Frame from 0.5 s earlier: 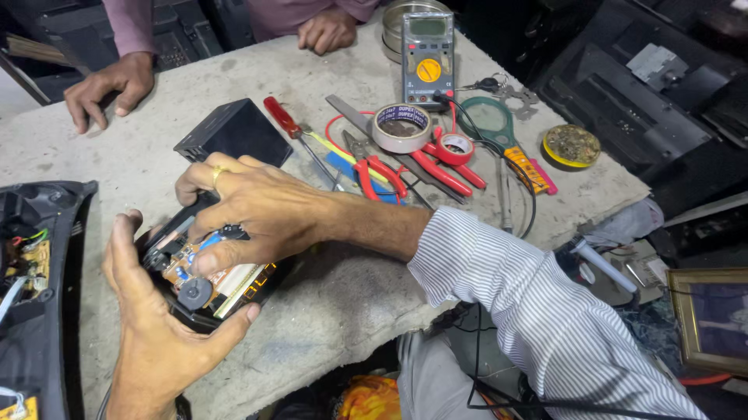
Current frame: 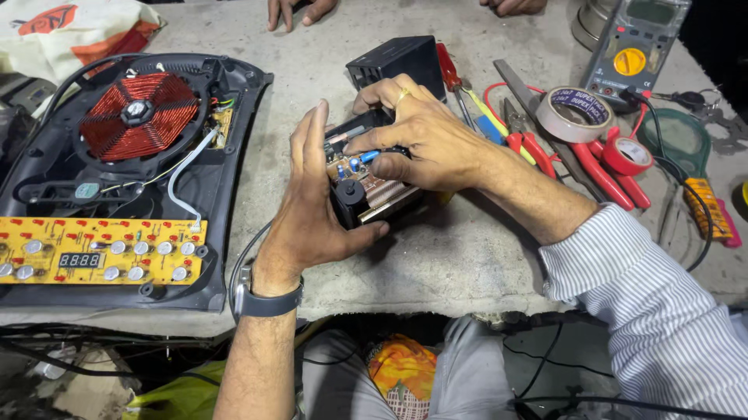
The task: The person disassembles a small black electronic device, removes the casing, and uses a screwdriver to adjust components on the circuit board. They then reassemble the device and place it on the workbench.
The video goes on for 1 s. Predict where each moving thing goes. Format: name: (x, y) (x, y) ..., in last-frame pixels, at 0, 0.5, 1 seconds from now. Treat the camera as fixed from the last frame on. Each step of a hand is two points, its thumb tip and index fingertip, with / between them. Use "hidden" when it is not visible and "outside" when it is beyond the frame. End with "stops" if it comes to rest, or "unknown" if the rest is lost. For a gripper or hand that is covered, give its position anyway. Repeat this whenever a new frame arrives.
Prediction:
right hand: (374, 177)/(350, 151) (383, 172)/(356, 152) (390, 170)/(361, 150)

